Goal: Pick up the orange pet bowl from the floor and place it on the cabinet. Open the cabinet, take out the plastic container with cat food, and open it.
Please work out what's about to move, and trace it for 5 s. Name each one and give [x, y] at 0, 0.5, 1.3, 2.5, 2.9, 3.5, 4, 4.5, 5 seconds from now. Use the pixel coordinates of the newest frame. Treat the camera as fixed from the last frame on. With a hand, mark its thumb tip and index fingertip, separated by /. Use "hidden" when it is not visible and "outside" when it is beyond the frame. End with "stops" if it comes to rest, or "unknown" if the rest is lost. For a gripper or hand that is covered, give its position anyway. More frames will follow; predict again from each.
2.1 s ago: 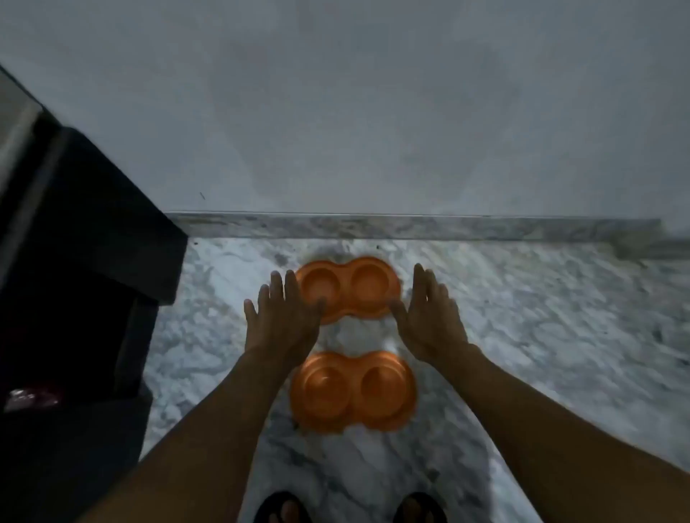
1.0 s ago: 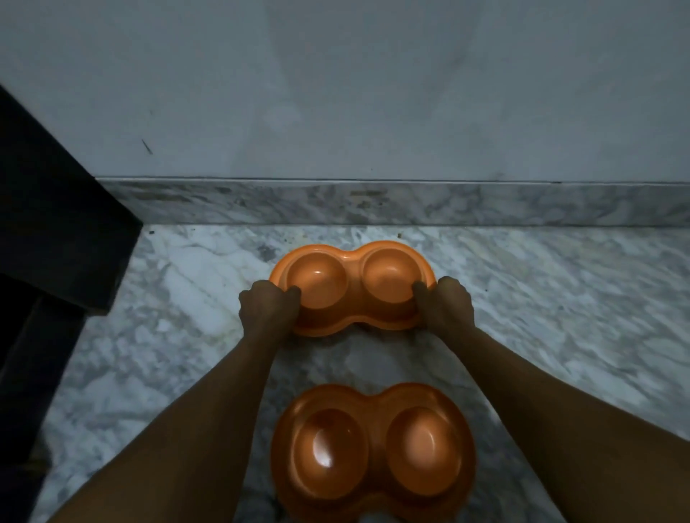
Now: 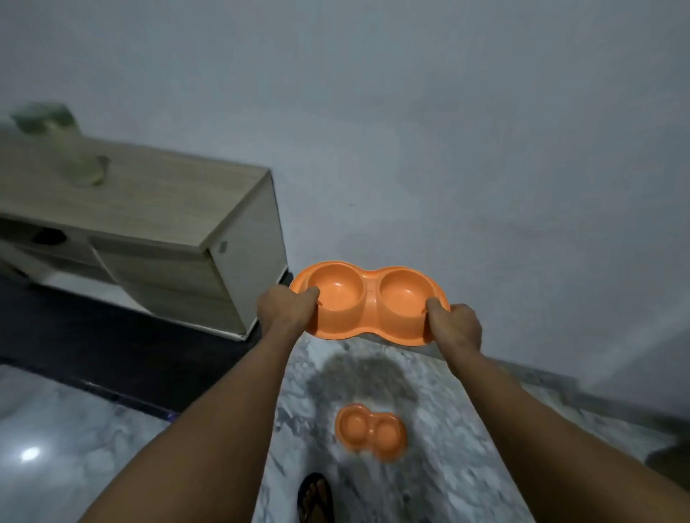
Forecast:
orange double pet bowl: [370, 303] [202, 322] outside outside [10, 155] stops
left hand: [312, 288]/[299, 304] [70, 329]/[69, 355] outside outside outside outside outside outside outside
right hand: [430, 299]/[433, 321] [288, 293]/[309, 319] outside [10, 143]/[26, 163] [25, 149]/[34, 166] [24, 148]/[46, 164] outside outside outside

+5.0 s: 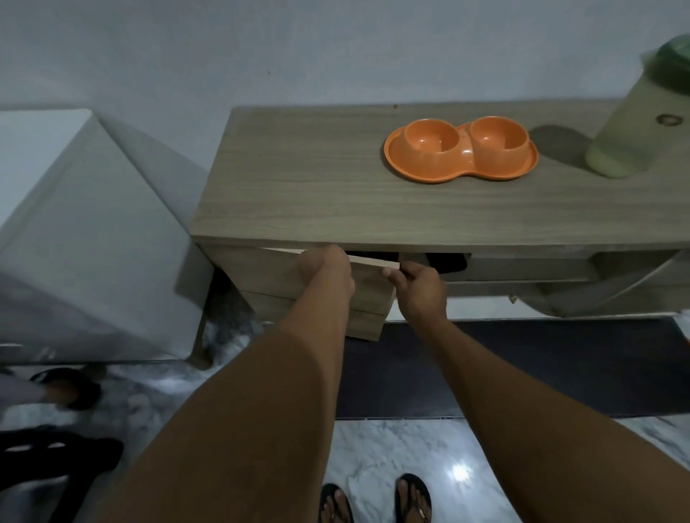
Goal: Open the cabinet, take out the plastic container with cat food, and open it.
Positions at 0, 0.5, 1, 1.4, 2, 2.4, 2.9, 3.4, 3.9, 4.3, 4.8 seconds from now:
wooden cabinet door: [296, 289] [289, 314] [260, 350] [223, 355] [175, 342] [167, 348] [153, 354] stops
clear plastic food container: hidden [324, 262] [324, 262] [324, 262] [324, 262] [324, 262] [324, 262] [324, 262] [322, 265] [322, 269] [322, 298]
clear blue-rimmed container lid: hidden [322, 253] [322, 253] [322, 253] [322, 253] [322, 253] [322, 253] [322, 253] [322, 256] [322, 260] [321, 284]
left hand: [337, 257]/[337, 254] [319, 302]/[308, 302] [252, 394]/[252, 385] [158, 427]/[166, 410] [61, 406]/[54, 385] [86, 430]/[65, 409] [249, 337]/[250, 339] [293, 289]/[290, 281] [298, 274]/[297, 272] [297, 279]/[294, 273] [295, 304]/[291, 295]
right hand: [387, 266]/[390, 280] [360, 347]/[367, 345] [330, 381]/[310, 372] [235, 374]/[170, 348] [168, 347]/[110, 316] [189, 362]/[151, 315] [320, 324]/[328, 301] [351, 292]/[362, 282] [338, 277]/[351, 272] [346, 273]/[356, 271] [350, 295]/[353, 294]

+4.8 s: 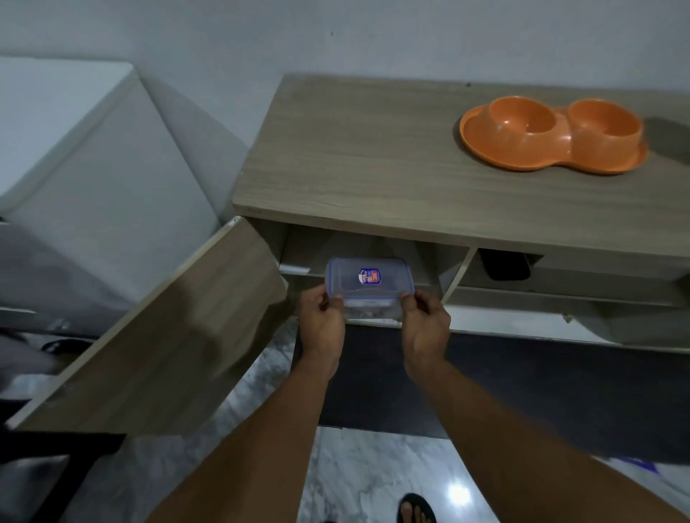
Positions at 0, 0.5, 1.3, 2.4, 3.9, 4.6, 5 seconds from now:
clear plastic food container: [370, 293] [354, 274] [401, 105] [387, 106] [384, 103] [387, 105] [388, 93]
clear blue-rimmed container lid: [370, 277] [354, 256] [405, 72] [389, 74] [388, 63] [391, 63] [394, 40]
left hand: [340, 297]/[334, 286] [299, 283]/[287, 271] [377, 81]/[366, 115] [368, 90]/[347, 106] [366, 89]/[343, 102] [361, 90]/[339, 102] [359, 68]/[324, 77]
right hand: [404, 293]/[405, 293] [415, 272]/[420, 287] [444, 64]/[453, 89] [413, 80]/[427, 85] [404, 75]/[435, 68] [396, 81]/[416, 93] [420, 52]/[434, 69]

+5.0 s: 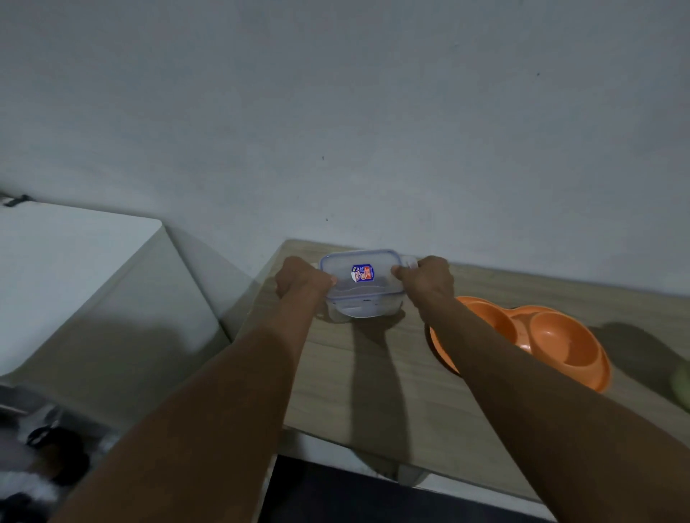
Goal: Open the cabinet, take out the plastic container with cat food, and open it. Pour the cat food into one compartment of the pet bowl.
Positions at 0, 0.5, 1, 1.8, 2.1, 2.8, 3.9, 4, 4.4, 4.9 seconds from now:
clear plastic food container: [363, 292] [365, 293] [365, 293] [374, 272] [454, 265] [570, 293] [558, 294] [559, 295] [564, 297] [566, 294]
clear blue-rimmed container lid: [362, 273] [372, 363] [365, 382] stops
left hand: [336, 277]/[309, 274] [342, 365]/[319, 367] [324, 377]/[296, 368] [340, 267]/[329, 274] [410, 255]/[399, 265] [465, 320]/[470, 325] [466, 370]/[437, 338] stops
right hand: [391, 266]/[406, 273] [402, 359]/[423, 356] [404, 355]/[418, 353] [407, 274]/[404, 282] [484, 268]/[485, 278] [580, 286]/[584, 293] [555, 289]/[581, 286] [554, 290]/[581, 286] [555, 291]/[589, 286] [559, 290]/[595, 287]

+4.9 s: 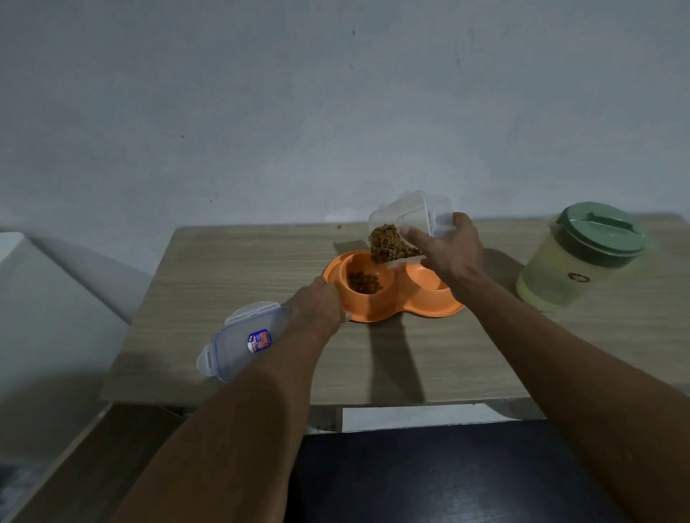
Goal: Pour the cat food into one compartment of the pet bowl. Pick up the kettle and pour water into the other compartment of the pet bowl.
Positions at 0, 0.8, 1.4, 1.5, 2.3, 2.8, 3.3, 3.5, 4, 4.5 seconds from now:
clear plastic food container: [410, 229] [413, 229] [414, 228] [416, 229] [377, 252] [288, 239] [253, 259] [249, 267] [247, 267] [238, 268]
left hand: [352, 313]/[328, 295] [351, 314]/[326, 294] [349, 313]/[327, 295] [349, 312]/[329, 299] [337, 241]/[333, 249] [246, 236]/[239, 245] [202, 265]/[212, 266] [202, 274]/[208, 275] [192, 270]/[193, 265] [329, 220]/[326, 212]
right hand: [401, 226]/[436, 219] [401, 226]/[439, 217] [404, 223]/[440, 222] [415, 221]/[440, 230] [426, 222]/[407, 251] [330, 243]/[322, 245] [285, 264]/[282, 264] [280, 269]/[271, 275] [285, 260]/[282, 266] [471, 235]/[456, 249]

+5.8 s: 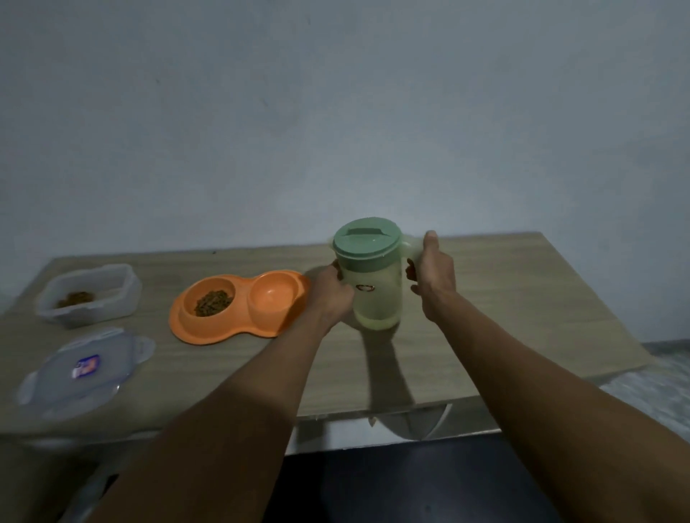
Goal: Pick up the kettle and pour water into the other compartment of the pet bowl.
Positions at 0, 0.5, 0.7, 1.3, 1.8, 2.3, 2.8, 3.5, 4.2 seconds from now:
green lidded water pitcher: [372, 274] [334, 265] [327, 267] [324, 277] [330, 275] [331, 270] [332, 266] stops
left hand: [346, 287]/[358, 275] [321, 313]/[323, 284] [325, 321]/[329, 290] [326, 326]/[336, 306] [333, 323]/[342, 304] [334, 325]/[341, 298] [335, 319]/[342, 295] [336, 326]/[342, 291] [334, 321]/[342, 296]
right hand: [431, 232]/[405, 256] [366, 196]/[355, 232] [348, 192]/[344, 232] [313, 218]/[315, 231] [308, 216]/[316, 231] [296, 208]/[311, 228] [297, 204]/[313, 225] stops

